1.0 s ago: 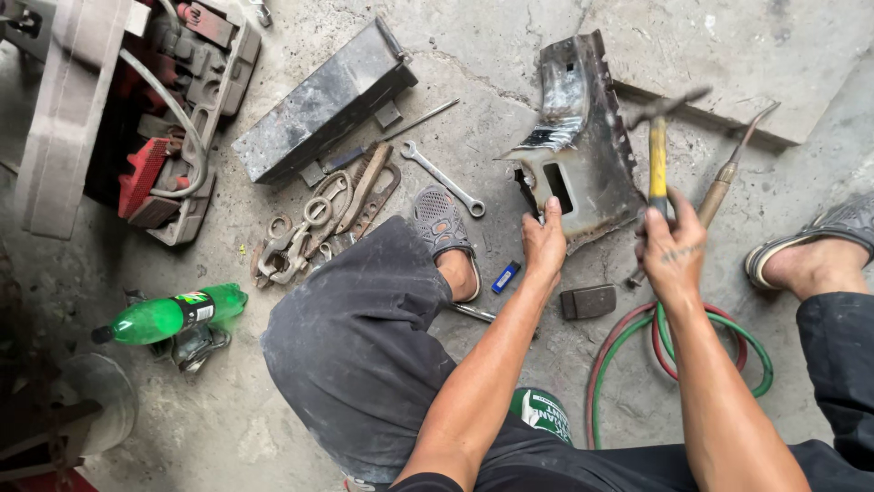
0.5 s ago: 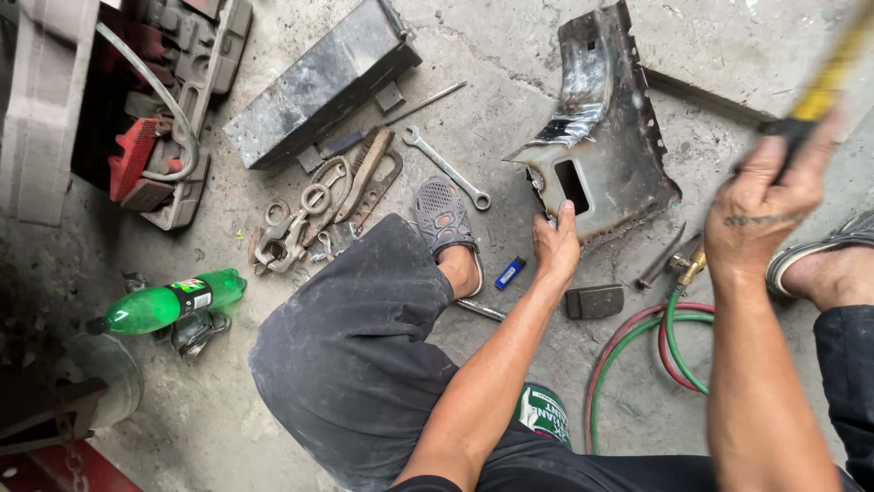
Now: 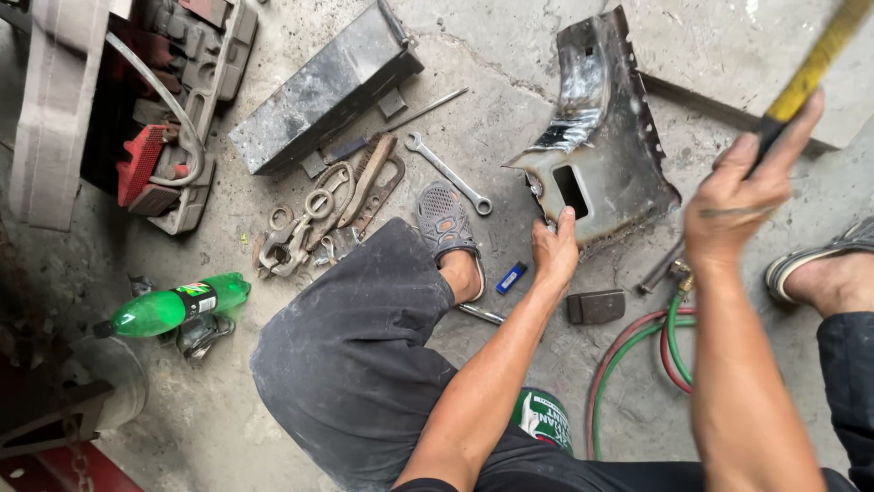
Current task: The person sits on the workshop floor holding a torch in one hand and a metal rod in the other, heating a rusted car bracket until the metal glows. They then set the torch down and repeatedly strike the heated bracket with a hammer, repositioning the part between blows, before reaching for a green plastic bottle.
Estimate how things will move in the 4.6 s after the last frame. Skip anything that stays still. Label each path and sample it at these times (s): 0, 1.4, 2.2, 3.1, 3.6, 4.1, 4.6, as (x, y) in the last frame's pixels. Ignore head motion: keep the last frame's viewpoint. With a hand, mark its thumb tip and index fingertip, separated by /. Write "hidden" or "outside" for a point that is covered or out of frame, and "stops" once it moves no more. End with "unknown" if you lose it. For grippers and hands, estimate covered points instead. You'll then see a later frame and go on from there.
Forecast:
rusted metal car bracket: (601, 139) (589, 114) (594, 108) (582, 136) (519, 138) (506, 145) (504, 167)
yellow-handled hammer: (808, 75) (701, 175) (660, 149) (676, 221) (664, 235) (731, 214) hidden
left hand: (570, 209)/(555, 216) (620, 194)/(583, 190) (609, 200)/(568, 183) (562, 193)/(544, 174) (540, 212)/(505, 191) (540, 199)/(498, 176) (502, 190)/(488, 178)
right hand: (723, 162)/(770, 133) (683, 211)/(704, 188) (652, 198)/(673, 170) (657, 247)/(674, 226) (642, 269)/(655, 247) (796, 277)/(776, 246) (798, 305)/(788, 306)

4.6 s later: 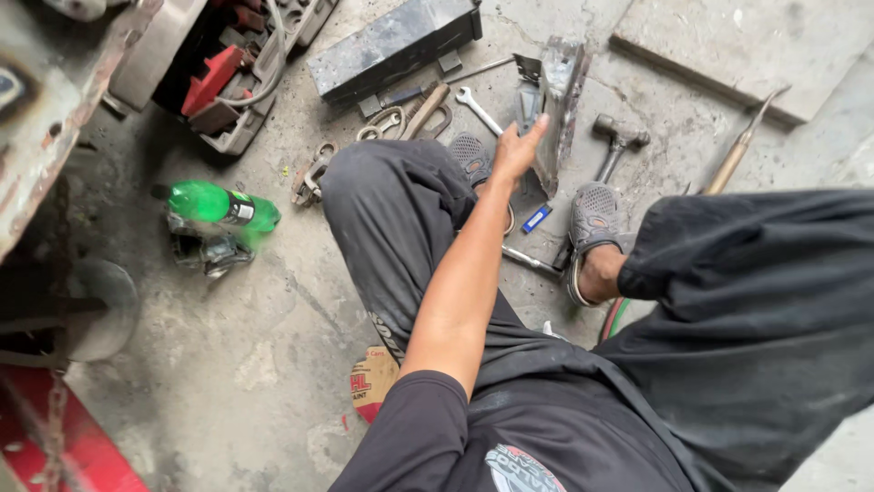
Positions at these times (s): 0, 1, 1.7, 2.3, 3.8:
rusted metal car bracket: (549, 109) (346, 133) (239, 302) (271, 325) (219, 264)
yellow-handled hammer: hidden hidden (431, 212) (459, 220) (459, 220)
green plastic soda bottle: (218, 206) (218, 206) (218, 206) hidden (303, 178)
left hand: (552, 115)/(533, 120) (281, 110)/(267, 106) (224, 352)/(218, 351) (285, 393)/(272, 397) (380, 276)/(363, 262)
right hand: (791, 212)/(783, 218) (575, 196)/(566, 192) (469, 206)/(448, 206) (277, 222)/(242, 192) (300, 205)/(285, 163)

